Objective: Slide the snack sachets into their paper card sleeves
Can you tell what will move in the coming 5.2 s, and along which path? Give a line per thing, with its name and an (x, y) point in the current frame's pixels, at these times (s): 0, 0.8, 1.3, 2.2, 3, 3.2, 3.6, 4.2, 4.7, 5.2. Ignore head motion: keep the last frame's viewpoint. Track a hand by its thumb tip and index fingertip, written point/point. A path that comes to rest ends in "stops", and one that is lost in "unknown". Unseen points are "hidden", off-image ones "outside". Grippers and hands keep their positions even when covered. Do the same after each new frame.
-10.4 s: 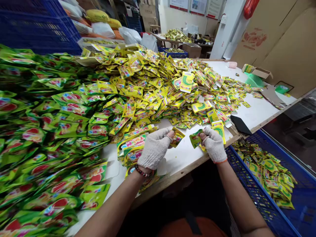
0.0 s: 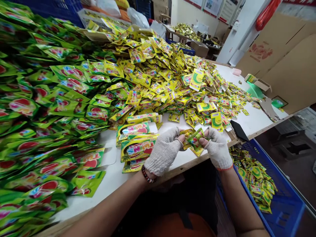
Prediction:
bunch of small yellow and green sachets: (193, 138) (194, 138) (206, 135) (218, 150) (203, 143) (203, 142) hidden hidden hidden hidden
watermelon-print card sleeve: hidden hidden hidden (189, 143) (191, 149) (191, 146) (192, 146) (194, 145) (190, 150) (188, 151)
left hand: (189, 134)/(189, 135) (193, 137)/(190, 134) (195, 142)/(191, 141) (192, 154)/(188, 143) (187, 154)/(188, 142) (185, 152)/(187, 139) (190, 151)/(189, 137) (193, 145)/(190, 134) (183, 152)/(187, 141) (184, 145)/(185, 141)
right hand: (199, 139)/(205, 138) (198, 135)/(201, 141) (207, 134)/(209, 133) (216, 150)/(216, 148) (202, 141)/(202, 141) (204, 141)/(203, 139) (197, 151)/(194, 153) (200, 142)/(202, 138) (196, 144)/(193, 145) (193, 145)/(189, 143)

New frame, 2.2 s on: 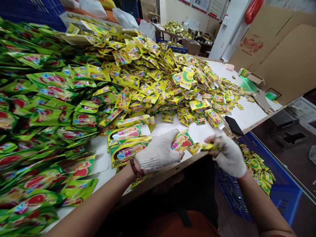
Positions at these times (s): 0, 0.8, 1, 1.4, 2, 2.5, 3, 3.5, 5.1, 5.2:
bunch of small yellow and green sachets: (209, 147) (195, 141) (195, 140) hidden hidden hidden hidden hidden hidden hidden
watermelon-print card sleeve: (182, 142) (184, 148) (184, 145) (185, 145) (187, 144) (184, 149) (181, 150) (182, 152) hidden hidden
watermelon-print card sleeve: (128, 152) (128, 152) (128, 152) (128, 152) (128, 152) (128, 152) (128, 152) (128, 152) (171, 153) (175, 151)
left hand: (185, 153)/(180, 142) (181, 154)/(181, 141) (179, 152)/(180, 139) (183, 150)/(181, 137) (185, 144)/(183, 133) (177, 152)/(180, 140) (176, 145)/(177, 141) (180, 149)/(182, 147) (167, 149)/(163, 140) (173, 149)/(169, 141)
right hand: (208, 147)/(208, 145) (194, 139)/(194, 139) (196, 140)/(195, 138) (188, 150)/(187, 152) (193, 140)/(195, 136) (189, 143)/(187, 144) (186, 144)/(182, 142) (185, 147)/(179, 145) (182, 152)/(187, 144) (181, 148)/(185, 142)

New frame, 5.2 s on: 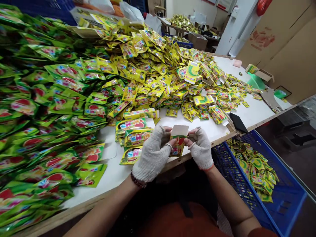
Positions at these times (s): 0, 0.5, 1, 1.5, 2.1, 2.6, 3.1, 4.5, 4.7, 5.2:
watermelon-print card sleeve: (178, 144) (174, 143) (176, 148) (176, 149) (195, 136) hidden hidden hidden hidden hidden
watermelon-print card sleeve: (138, 137) (138, 137) (138, 137) (138, 137) (146, 144) (152, 149) (169, 146) (160, 154) (159, 157) (163, 152)
left hand: (175, 141)/(172, 133) (170, 137)/(172, 137) (169, 141)/(174, 139) (172, 141)/(174, 144) (157, 148)/(157, 144) (153, 153)/(153, 141) (169, 140)/(162, 132) (157, 148)/(159, 149) (155, 155)/(161, 154) (156, 157)/(160, 149)
right hand: (183, 141)/(188, 135) (180, 137)/(177, 134) (180, 139)/(178, 134) (177, 139)/(176, 139) (210, 131)/(210, 128) (178, 147)/(180, 145) (178, 140)/(184, 133) (165, 146)/(164, 146) (166, 149)/(164, 151) (168, 153)/(166, 148)

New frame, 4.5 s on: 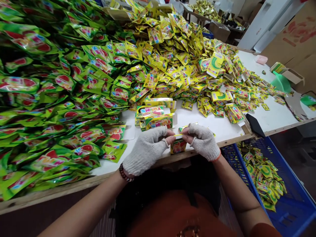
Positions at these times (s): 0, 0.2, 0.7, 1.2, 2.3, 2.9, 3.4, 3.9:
watermelon-print card sleeve: (178, 144) (178, 145) (180, 142) outside hidden hidden hidden hidden
watermelon-print card sleeve: (184, 130) (184, 130) (184, 130) (197, 131) (176, 143) (177, 145) (186, 139) hidden
watermelon-print card sleeve: (159, 123) (159, 123) (159, 123) (159, 123) (159, 123) (159, 123) (161, 121) (183, 129)
left hand: (175, 137)/(176, 139) (172, 143)/(178, 144) (172, 145)/(176, 139) (195, 131)/(196, 125) (174, 135)/(173, 126) (173, 138)/(177, 137) (174, 133)/(178, 126) (180, 129)/(176, 118)
right hand: (182, 136)/(180, 137) (183, 139)/(180, 141) (183, 143)/(181, 139) (264, 128)/(247, 124) (182, 133)/(182, 129) (182, 136)/(179, 138) (199, 132)/(198, 129) (201, 133)/(205, 128)

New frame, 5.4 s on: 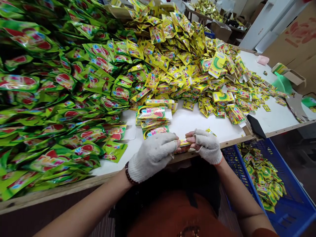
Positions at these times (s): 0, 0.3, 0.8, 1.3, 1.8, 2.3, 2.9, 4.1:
watermelon-print card sleeve: (183, 145) (182, 145) (296, 153) hidden hidden hidden hidden hidden
watermelon-print card sleeve: (156, 132) (156, 132) (162, 133) (179, 137) (177, 144) (177, 146) (177, 145) hidden
watermelon-print card sleeve: (152, 113) (152, 113) (152, 113) (152, 113) (152, 113) (152, 113) (152, 113) (165, 127)
left hand: (175, 148)/(181, 148) (175, 149)/(183, 148) (155, 138)/(156, 133) (181, 143)/(171, 132) (171, 139)/(174, 137) (172, 141)/(175, 144) (170, 146)/(176, 144) (163, 133)/(159, 122)
right hand: (189, 145)/(184, 143) (188, 150)/(180, 142) (261, 134)/(268, 128) (183, 137)/(186, 129) (183, 139)/(182, 135) (182, 138)/(181, 140) (184, 141)/(180, 141) (173, 138)/(173, 128)

